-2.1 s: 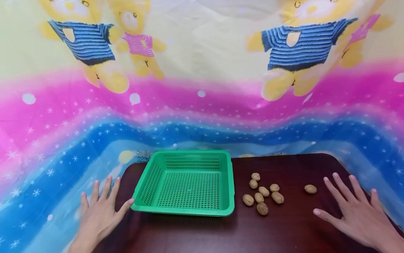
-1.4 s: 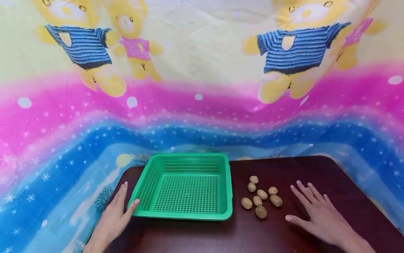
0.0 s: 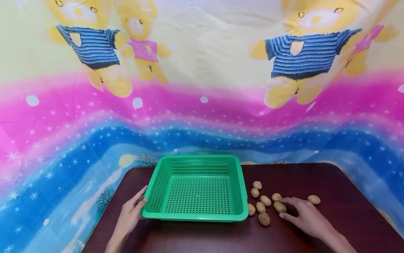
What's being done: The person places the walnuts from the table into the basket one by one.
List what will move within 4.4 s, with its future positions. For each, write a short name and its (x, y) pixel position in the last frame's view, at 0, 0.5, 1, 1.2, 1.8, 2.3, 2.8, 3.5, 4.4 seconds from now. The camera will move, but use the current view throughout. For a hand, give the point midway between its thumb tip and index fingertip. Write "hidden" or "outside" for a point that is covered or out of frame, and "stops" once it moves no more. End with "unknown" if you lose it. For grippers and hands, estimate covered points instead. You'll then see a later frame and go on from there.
walnut: (280, 207) (278, 207) (279, 200) (276, 196) (257, 189) (239, 185) (223, 184) (212, 195) (212, 210)
right hand: (281, 210) (280, 208) (281, 201) (278, 196) (259, 189) (242, 187) (225, 186) (212, 198) (218, 190)

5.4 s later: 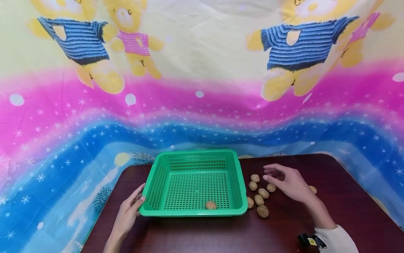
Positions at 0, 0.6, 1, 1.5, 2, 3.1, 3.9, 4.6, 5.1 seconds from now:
walnut: (271, 188) (271, 188) (271, 188) (271, 187) (268, 176) (234, 175) (209, 185) (204, 195) (197, 207)
right hand: (266, 173) (275, 181) (273, 187) (272, 188) (269, 176) (235, 176) (210, 188) (204, 198) (204, 197)

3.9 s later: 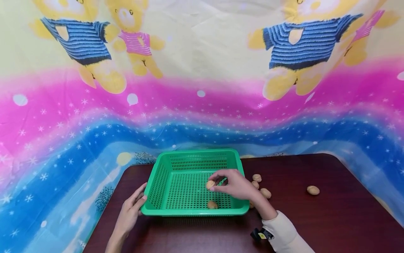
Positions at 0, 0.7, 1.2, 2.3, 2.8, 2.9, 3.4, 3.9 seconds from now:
walnut: (210, 185) (205, 195) (198, 206) stops
right hand: (211, 188) (205, 197) (206, 196) (246, 176) (267, 184) (269, 185) (275, 190) (270, 191)

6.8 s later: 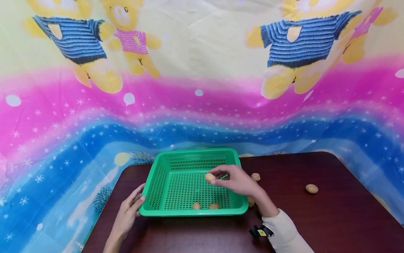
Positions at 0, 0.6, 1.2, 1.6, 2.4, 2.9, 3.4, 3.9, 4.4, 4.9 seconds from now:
walnut: (210, 178) (202, 190) (204, 195) stops
right hand: (211, 179) (203, 193) (205, 195) (211, 183) (256, 167) (289, 174) (310, 180) (313, 183) (317, 188) (313, 183)

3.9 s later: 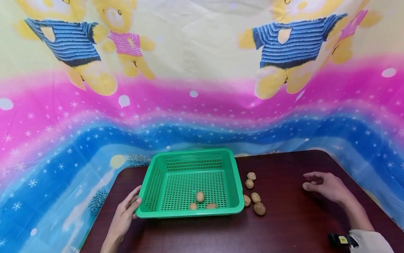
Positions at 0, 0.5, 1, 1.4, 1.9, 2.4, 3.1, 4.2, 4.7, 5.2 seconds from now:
walnut: (307, 186) (310, 186) (305, 181) (298, 177) (280, 170) (252, 167) (220, 174) (206, 195) (202, 203) (202, 203)
right hand: (307, 181) (311, 185) (306, 180) (299, 177) (282, 169) (254, 167) (221, 175) (206, 196) (210, 188) (226, 175)

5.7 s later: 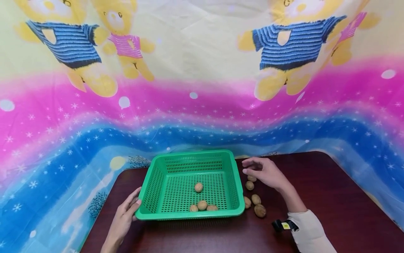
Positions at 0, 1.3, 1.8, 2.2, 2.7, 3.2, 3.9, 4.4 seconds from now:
walnut: (252, 178) (252, 178) (252, 178) (248, 178) (250, 176) (246, 167) (228, 172) (218, 177)
right hand: (245, 169) (255, 175) (253, 179) (251, 179) (252, 176) (249, 167) (232, 173) (220, 178)

